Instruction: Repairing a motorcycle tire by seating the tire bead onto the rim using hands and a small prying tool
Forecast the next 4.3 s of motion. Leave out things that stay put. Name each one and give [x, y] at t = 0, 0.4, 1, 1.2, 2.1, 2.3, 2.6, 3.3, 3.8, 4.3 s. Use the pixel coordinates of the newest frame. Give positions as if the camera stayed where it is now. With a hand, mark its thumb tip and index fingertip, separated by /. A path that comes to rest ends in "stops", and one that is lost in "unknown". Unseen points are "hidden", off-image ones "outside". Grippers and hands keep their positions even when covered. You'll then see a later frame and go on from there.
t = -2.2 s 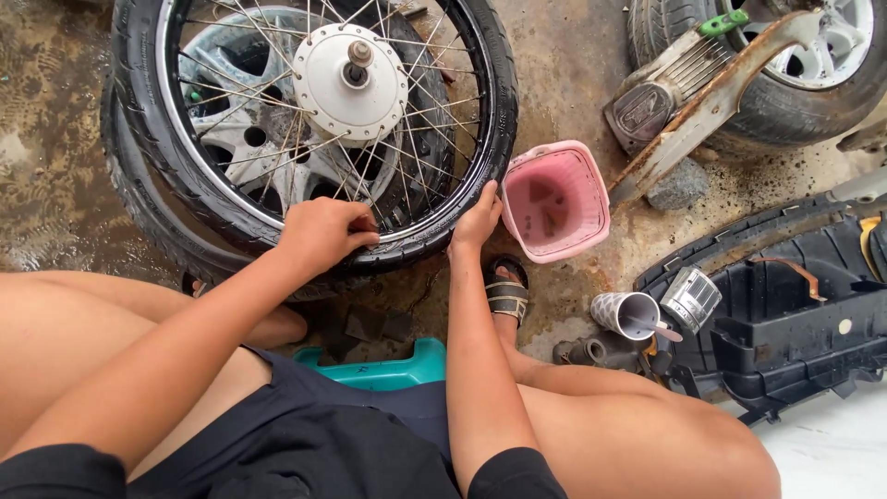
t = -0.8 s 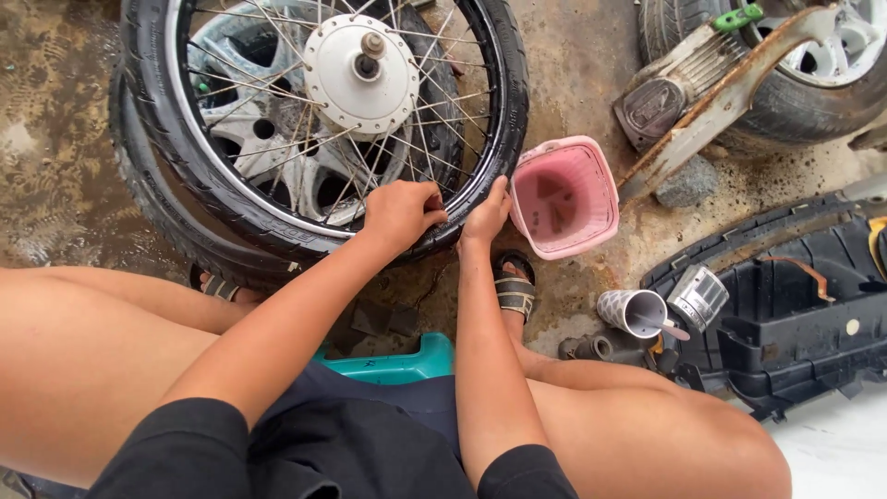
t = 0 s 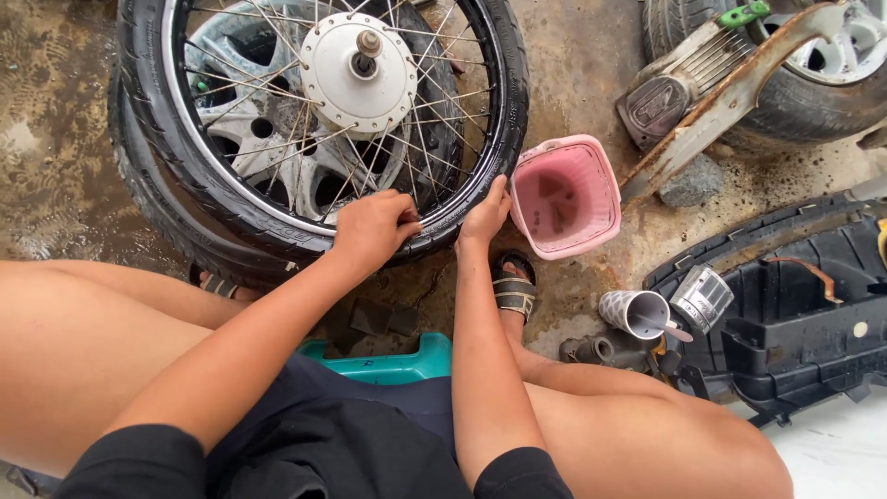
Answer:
left hand: [418, 226]/[407, 221] [431, 226]/[419, 219] [425, 227]/[411, 222] [446, 214]/[431, 209] [442, 218]/[431, 211] [437, 218]/[426, 215] [444, 215]/[430, 212] [419, 226]/[404, 223] [427, 225]/[411, 222] [452, 212]/[437, 207]

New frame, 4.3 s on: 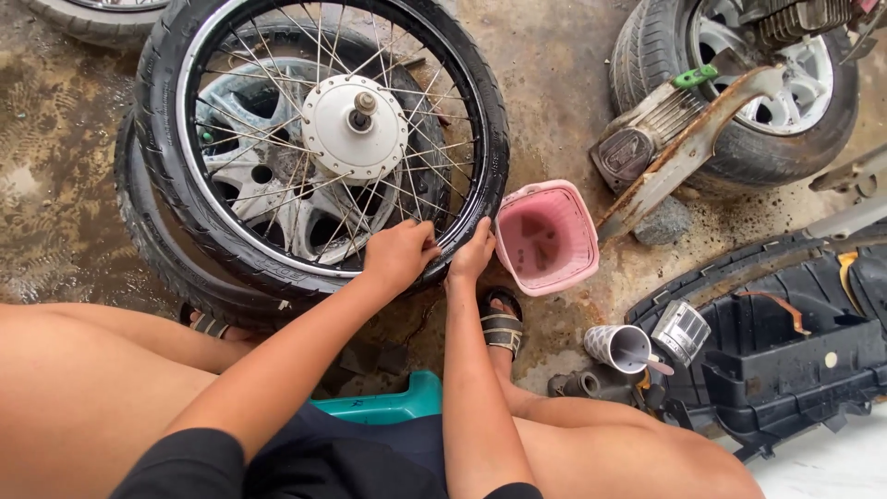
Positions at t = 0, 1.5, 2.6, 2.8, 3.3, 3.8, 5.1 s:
left hand: [438, 252]/[424, 247] [404, 268]/[390, 263] [438, 251]/[426, 246] [450, 239]/[438, 237] [412, 263]/[400, 260] [424, 257]/[410, 257] [452, 231]/[437, 233]
right hand: [488, 213]/[483, 224] [484, 209]/[482, 223] [486, 213]/[482, 224] [487, 212]/[483, 224] [487, 211]/[480, 222] [489, 212]/[483, 225] [540, 234]/[521, 238]

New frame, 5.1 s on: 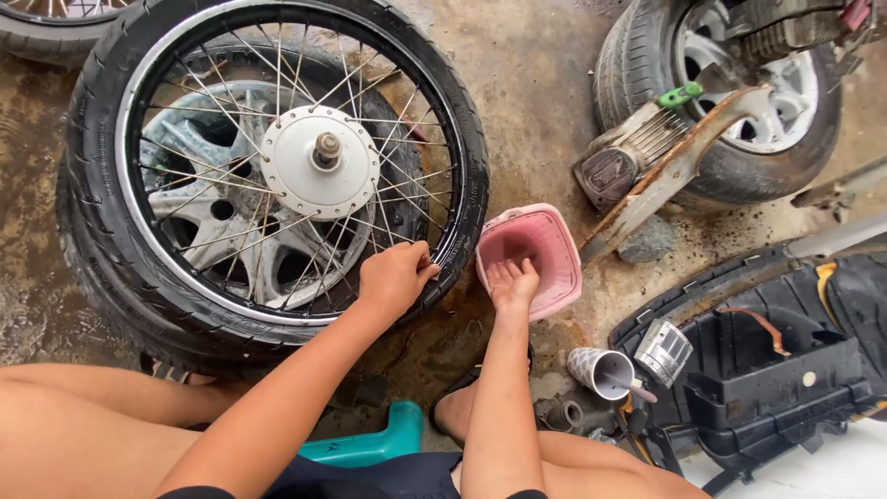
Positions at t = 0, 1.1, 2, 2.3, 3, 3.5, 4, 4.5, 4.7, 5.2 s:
left hand: [435, 268]/[420, 272] [441, 264]/[425, 266] [442, 268]/[426, 267] [421, 284]/[402, 288] [441, 264]/[425, 266] [449, 258]/[435, 259] [446, 258]/[435, 265] [450, 255]/[439, 260] [425, 283]/[413, 288] [419, 276]/[410, 273]
right hand: [528, 256]/[509, 259] [467, 229]/[489, 231] [469, 232]/[481, 230] stops

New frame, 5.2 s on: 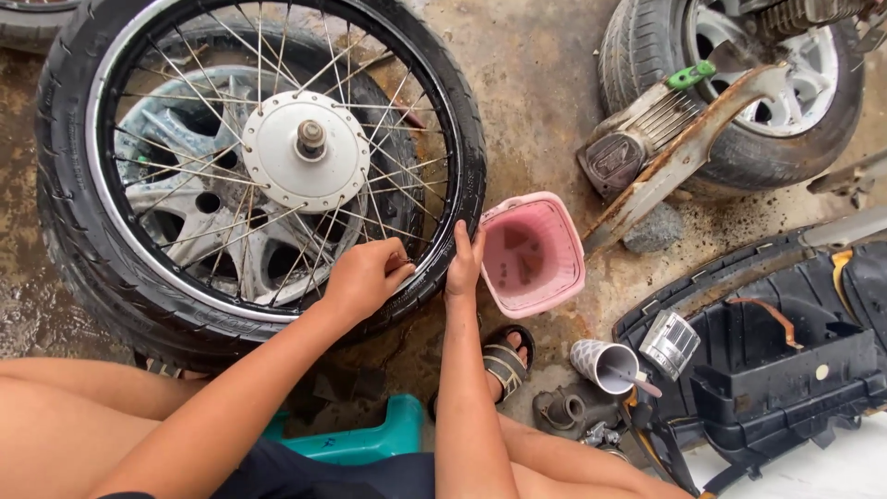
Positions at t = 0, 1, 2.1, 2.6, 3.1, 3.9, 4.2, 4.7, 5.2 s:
small reddish piece of sandpaper: hidden [402, 271] [441, 244] hidden hidden hidden hidden hidden [434, 266]
left hand: [408, 270]/[399, 266] [406, 280]/[403, 273] [440, 250]/[435, 244] [438, 255]/[434, 249] [429, 266]/[423, 260] [422, 271]/[417, 267] [429, 267]/[423, 262] [415, 275]/[409, 272] [422, 273]/[417, 267]
right hand: [461, 227]/[473, 220] [461, 228]/[476, 218] [463, 219]/[476, 210] [465, 221]/[484, 216] [463, 221]/[480, 215] [464, 226]/[477, 219] [466, 226]/[474, 219] [532, 250]/[515, 259] [468, 215]/[452, 240]

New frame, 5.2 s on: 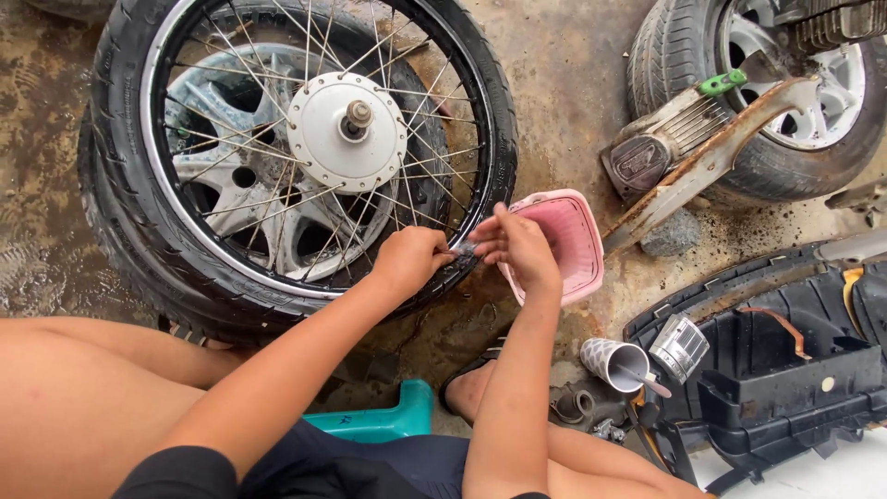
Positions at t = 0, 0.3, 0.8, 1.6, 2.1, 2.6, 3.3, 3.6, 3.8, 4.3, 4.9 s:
spoked motorcycle wheel with black tire: [324, 128] [324, 130] [325, 127] [322, 127] [320, 123] [313, 130] [301, 127] [301, 127] [313, 132] [323, 136] [322, 136]
small reddish piece of sandpaper: [459, 252] [471, 230] [473, 230] hidden hidden [423, 233] [456, 257] [478, 241] [482, 253] [466, 250] [452, 251]
left hand: [447, 259]/[442, 252] [468, 234]/[460, 231] [467, 232]/[462, 229] [438, 264]/[430, 260] [446, 262]/[441, 256] [424, 223]/[432, 206] [450, 250]/[460, 243] [456, 262]/[455, 247] [433, 272]/[428, 258] [401, 276]/[397, 252] [397, 274]/[392, 252]
right hand: [497, 204]/[478, 228] [514, 200]/[491, 224] [517, 199]/[494, 223] [490, 204]/[502, 211] [466, 252]/[478, 267] [415, 276]/[415, 222] [468, 251]/[467, 241] [489, 241]/[484, 240] [481, 251]/[480, 251] [462, 248]/[472, 239] [451, 277]/[439, 261]

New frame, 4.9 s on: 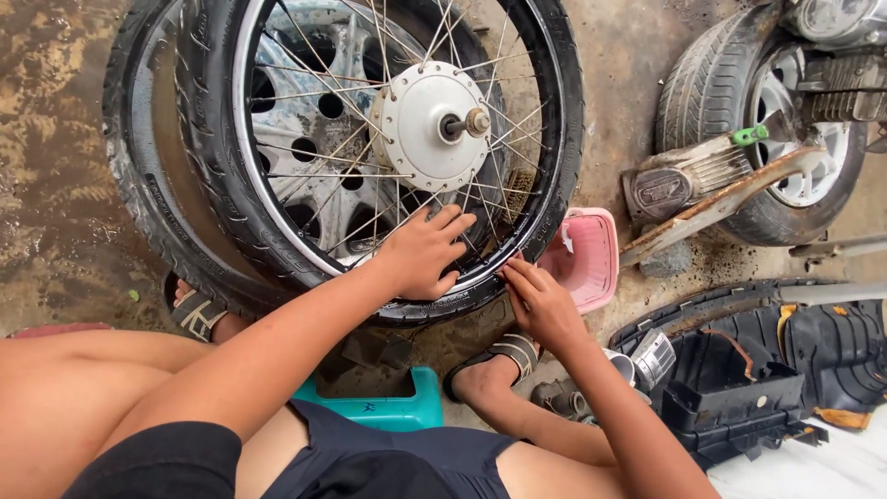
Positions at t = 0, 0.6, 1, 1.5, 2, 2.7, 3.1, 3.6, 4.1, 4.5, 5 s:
small reddish piece of sandpaper: [513, 261] [515, 259] [502, 268] [521, 257] [522, 252] [496, 270] [499, 272] [463, 284] [467, 284] stops
left hand: [454, 275]/[449, 252] [458, 274]/[452, 251] [460, 273]/[454, 250] [463, 274]/[457, 251] [461, 272]/[456, 249] [467, 272]/[456, 248] [464, 271]/[457, 250] [463, 262]/[456, 248] stops
right hand: [506, 285]/[499, 269] [511, 271]/[507, 262] [496, 288]/[489, 277] [515, 277]/[507, 266] [514, 275]/[506, 260] [492, 294]/[481, 282] [497, 293]/[485, 283] [458, 304]/[451, 295] [465, 308]/[455, 296] stops

